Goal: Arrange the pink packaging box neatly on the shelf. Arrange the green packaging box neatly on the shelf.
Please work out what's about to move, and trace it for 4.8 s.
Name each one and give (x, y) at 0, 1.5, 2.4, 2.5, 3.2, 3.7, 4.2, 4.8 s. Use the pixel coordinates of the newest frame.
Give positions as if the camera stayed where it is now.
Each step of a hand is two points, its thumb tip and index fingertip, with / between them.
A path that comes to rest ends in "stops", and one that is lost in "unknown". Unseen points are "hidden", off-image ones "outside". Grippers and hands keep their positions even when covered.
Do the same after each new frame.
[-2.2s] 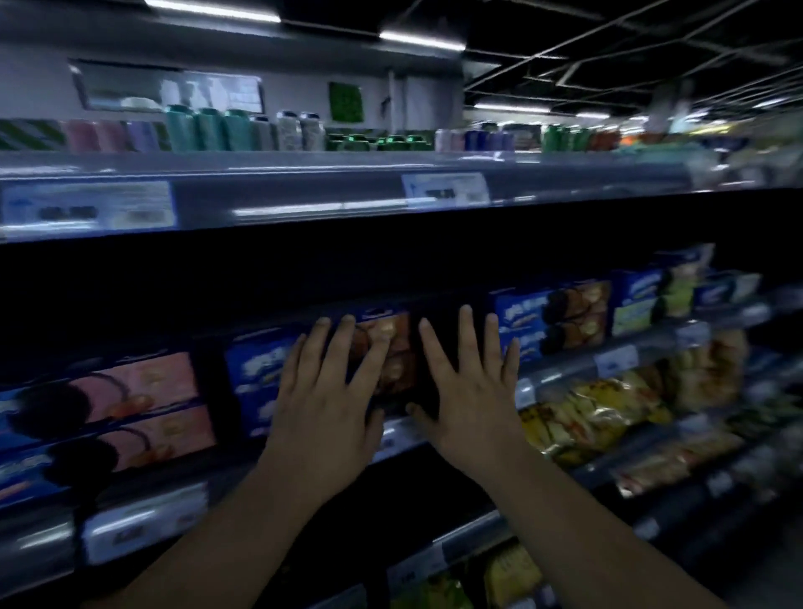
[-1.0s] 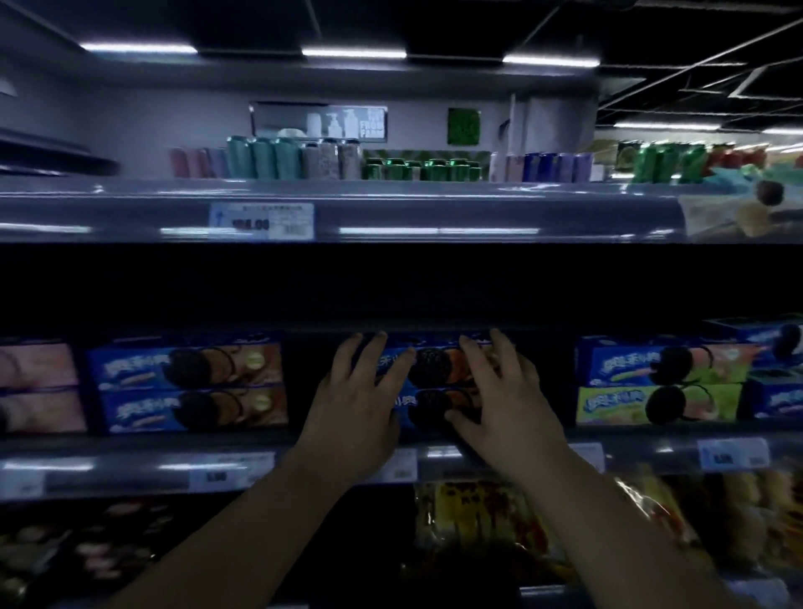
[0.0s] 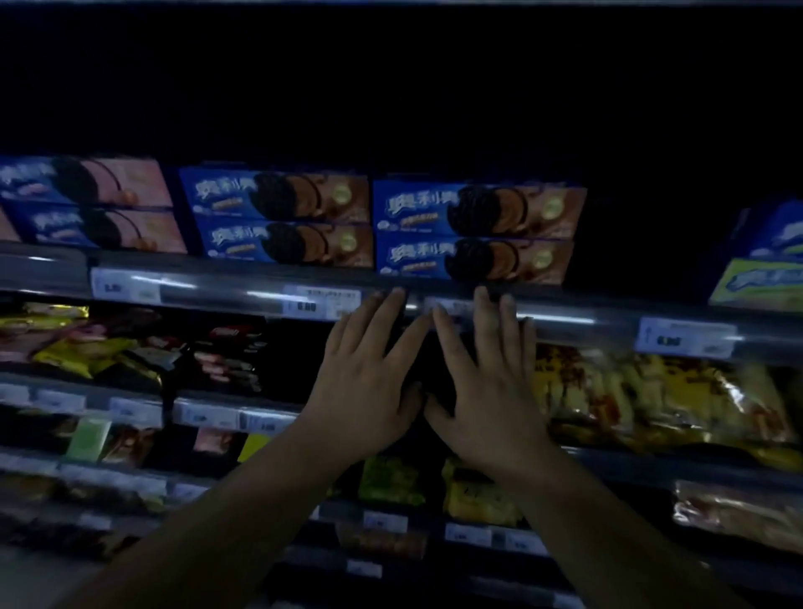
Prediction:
stack of black Nabati packets: (228, 358) (196, 348) (303, 362) (313, 372) (305, 370) stops
green and blue Oreo wafer roll box: hidden (279, 306) (279, 306) (279, 306) (279, 306) (279, 306) (278, 308) (246, 333)
left hand: (418, 387)/(420, 313) (205, 357)/(195, 314) (296, 364)/(293, 327) (306, 373)/(305, 336) (196, 374)/(200, 330) (181, 372)/(179, 331) (180, 375)/(186, 337) (170, 376)/(187, 341)
right hand: (418, 393)/(443, 306) (221, 373)/(260, 322) (318, 376)/(342, 337) (325, 388)/(349, 348) (207, 368)/(222, 321) (210, 342)/(254, 305) (220, 340)/(257, 299) (215, 362)/(252, 332)

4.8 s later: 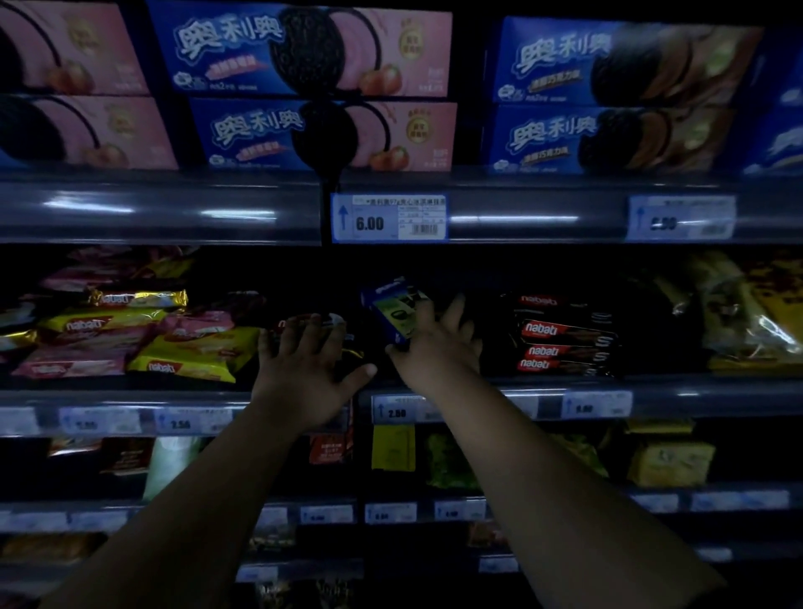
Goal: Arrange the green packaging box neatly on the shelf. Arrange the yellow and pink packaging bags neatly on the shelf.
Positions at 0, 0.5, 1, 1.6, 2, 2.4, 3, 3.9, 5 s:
green and blue Oreo wafer roll box: (399, 309) (356, 315) outside outside outside outside outside outside outside
left hand: (370, 364)/(339, 323) (359, 358)/(331, 309) outside outside outside outside outside outside outside
right hand: (389, 344)/(422, 304) (360, 390)/(393, 334) outside outside outside outside outside outside outside

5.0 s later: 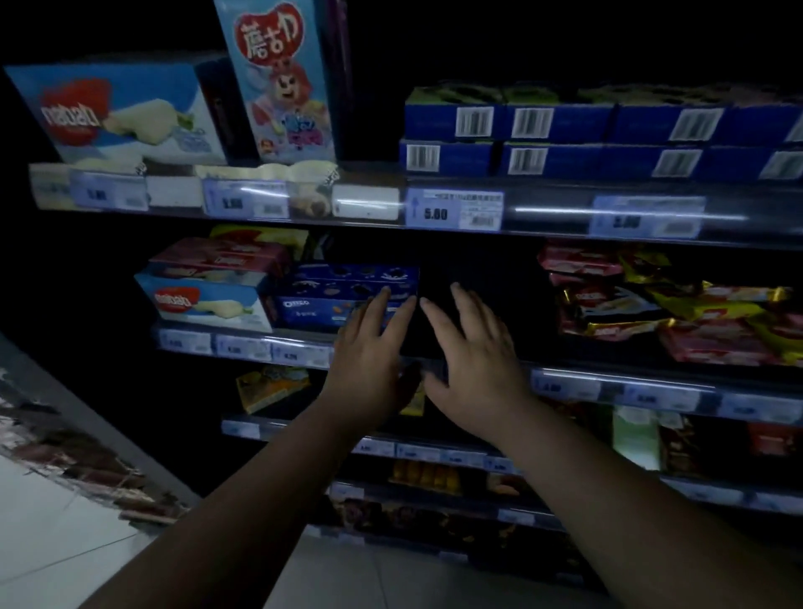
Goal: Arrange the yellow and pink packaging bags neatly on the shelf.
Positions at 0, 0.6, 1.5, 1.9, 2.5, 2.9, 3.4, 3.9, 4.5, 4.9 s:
gold-edged Nabati packet: (610, 314) (618, 315) (661, 291) outside outside outside stops
pink Nabati packet: (592, 329) (592, 329) (592, 329) (592, 329) (592, 329) (592, 329) (593, 301) (573, 311) (568, 332) (566, 339)
pink Nabati packet: (715, 342) (715, 342) (715, 342) (715, 342) (715, 342) (715, 342) (715, 342) (715, 342) (715, 342) (742, 332)
left hand: (423, 368)/(411, 297) (616, 347)/(596, 284) (647, 311)/(645, 282) outside outside (739, 354)/(759, 310) (592, 348)/(595, 322) (583, 349)/(555, 323) (529, 347)/(534, 335) (657, 365)/(663, 330)
right hand: (423, 366)/(429, 292) (639, 362)/(654, 302) (688, 323)/(722, 284) outside outside (750, 347)/(754, 291) (605, 348)/(595, 309) (604, 361)/(602, 317) (588, 390)/(592, 325) (670, 379)/(688, 317)

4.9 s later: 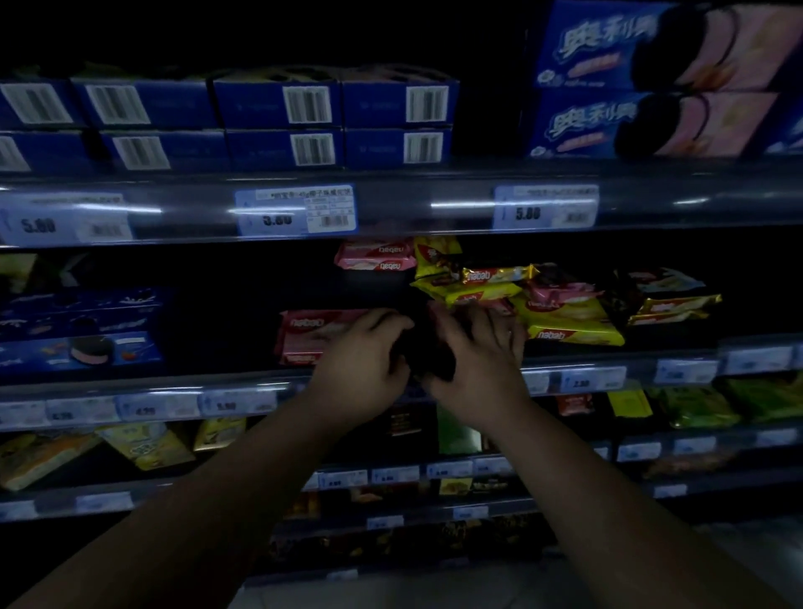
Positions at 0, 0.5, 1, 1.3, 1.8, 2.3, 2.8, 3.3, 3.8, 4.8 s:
pink Nabati packet: (487, 314) (467, 326) (325, 311) (324, 324) (311, 330) stops
pink Nabati packet: (560, 290) (560, 290) (560, 290) (560, 290) (560, 290) (546, 288) (577, 304) (497, 306) (314, 283) (304, 313)
left hand: (399, 362)/(410, 323) (449, 340)/(450, 316) (299, 343)/(304, 313) (301, 358)/(300, 326) (394, 335)/(395, 284) (540, 308)/(536, 283) (567, 310)/(561, 277) (469, 310)/(479, 278) (277, 258)/(253, 253) (286, 353)/(259, 294)
right hand: (418, 373)/(440, 305) (465, 372)/(474, 320) (341, 362)/(346, 319) (350, 351)/(355, 334) (429, 343)/(447, 300) (537, 304)/(555, 262) (572, 345)/(595, 330) (525, 347)/(555, 288) (326, 324)/(350, 248) (322, 347)/(328, 307)

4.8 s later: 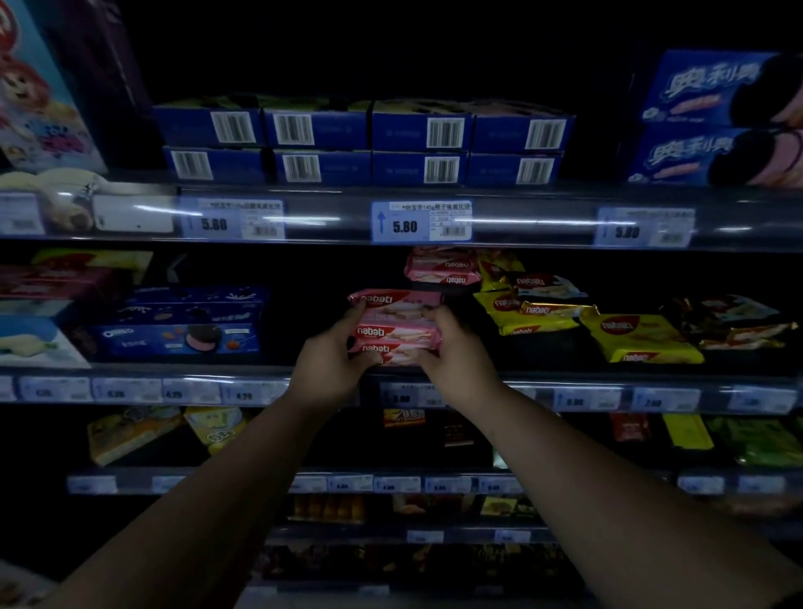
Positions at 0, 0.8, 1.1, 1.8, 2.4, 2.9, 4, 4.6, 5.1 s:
gold-edged Nabati packet: (738, 319) (738, 319) (738, 319) (740, 323) (741, 327) outside outside stops
gold-edged Nabati packet: (552, 296) (544, 292) (545, 296) (756, 286) (738, 296) outside outside stops
gold-edged Nabati packet: (740, 343) (740, 343) (740, 343) (736, 342) (733, 340) (801, 362) outside stops
yellow Nabati packet: (640, 338) (640, 338) (640, 338) (640, 338) (640, 338) (640, 338) (640, 338) (645, 329) (639, 321)
yellow Nabati packet: (527, 314) (527, 314) (527, 314) (527, 314) (527, 314) (527, 314) (516, 329) (527, 354) (527, 354)
left hand: (379, 351)/(358, 297) (544, 318)/(541, 283) (543, 305)/(538, 283) (747, 322)/(744, 268) (713, 327)/(725, 280) (780, 347)/(799, 292) (546, 383)/(513, 353) (623, 355)/(611, 315) (631, 351)/(631, 311)
right hand: (411, 349)/(418, 312) (547, 327)/(576, 275) (556, 323)/(563, 285) (772, 325)/(788, 285) (776, 324)/(764, 301) outside (533, 373)/(523, 330) (625, 359)/(641, 316) (653, 355)/(649, 332)

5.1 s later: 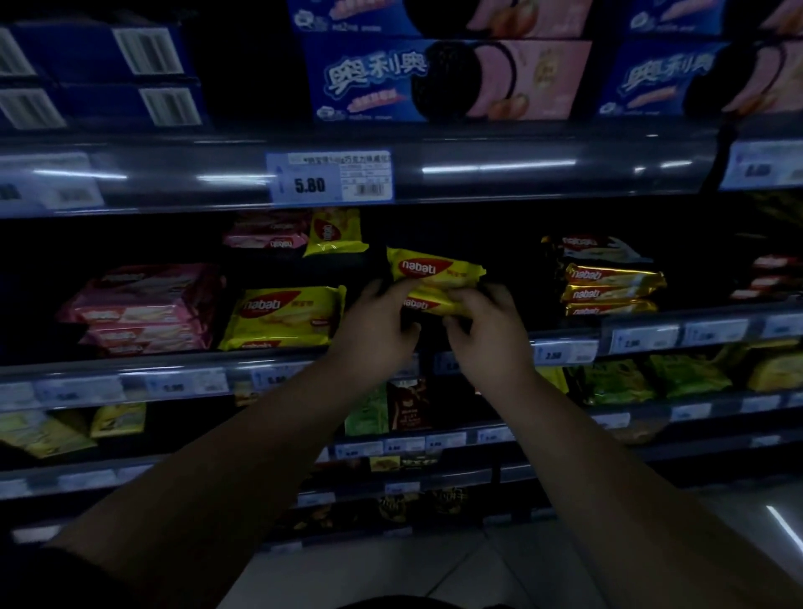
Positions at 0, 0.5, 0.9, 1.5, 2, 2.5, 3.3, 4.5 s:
yellow Nabati packet: (433, 281) (279, 304) (277, 302) (274, 300) (274, 308) stops
yellow Nabati packet: (335, 232) (335, 232) (335, 232) (335, 232) (342, 231) (408, 277) (330, 267) (281, 282)
left hand: (419, 316)/(423, 271) (268, 371)/(259, 308) (271, 368)/(263, 320) (281, 379)/(272, 311) (291, 385)/(269, 316) (334, 400)/(316, 314) (306, 319)/(307, 287) (250, 349)/(264, 305)
right hand: (447, 317)/(449, 292) (301, 347)/(309, 306) (299, 354)/(302, 317) (292, 296)/(315, 234) (326, 265)/(331, 241) (386, 328)/(399, 283) (286, 359)/(314, 292) (272, 320)/(305, 244)

